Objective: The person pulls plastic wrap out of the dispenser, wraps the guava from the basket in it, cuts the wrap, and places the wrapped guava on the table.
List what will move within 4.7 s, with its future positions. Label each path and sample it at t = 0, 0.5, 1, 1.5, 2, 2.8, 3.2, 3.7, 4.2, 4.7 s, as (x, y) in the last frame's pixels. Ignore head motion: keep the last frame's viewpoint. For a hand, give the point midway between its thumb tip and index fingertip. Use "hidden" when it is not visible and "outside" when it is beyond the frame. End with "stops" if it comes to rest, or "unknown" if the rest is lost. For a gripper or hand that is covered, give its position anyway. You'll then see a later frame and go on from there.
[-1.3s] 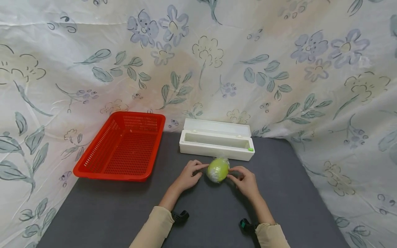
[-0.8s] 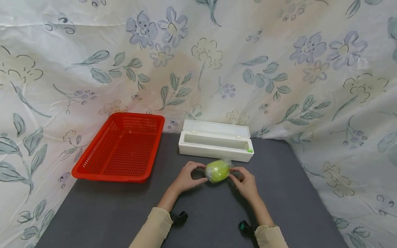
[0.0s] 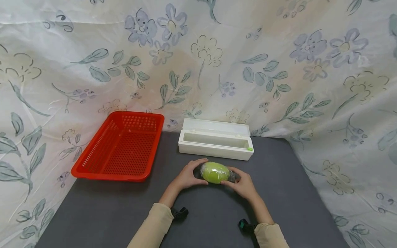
right hand: (225, 176) (233, 177) (236, 172) (233, 171) (231, 174) (228, 175) (227, 175) (227, 172) (225, 171) (224, 174)

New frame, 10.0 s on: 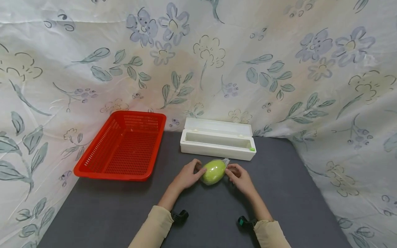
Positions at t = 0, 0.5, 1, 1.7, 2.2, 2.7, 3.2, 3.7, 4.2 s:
green guava in plastic wrap: (213, 172) (212, 171) (209, 169) (206, 170) (207, 170) (221, 172) (246, 177) (265, 182) (278, 184)
left hand: (206, 167) (210, 172) (208, 171) (203, 172) (204, 172) (218, 175) (242, 180) (262, 184) (275, 187)
right hand: (227, 169) (222, 174) (217, 173) (213, 174) (215, 174) (229, 176) (253, 182) (274, 187) (287, 190)

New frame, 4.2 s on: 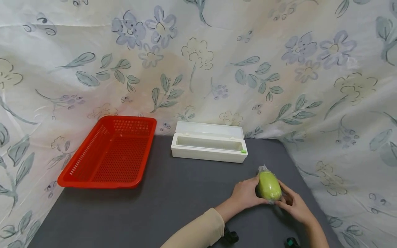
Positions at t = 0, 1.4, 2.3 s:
green guava in plastic wrap: (269, 186) (278, 188) (274, 188)
right hand: (278, 191) (288, 193) (297, 190)

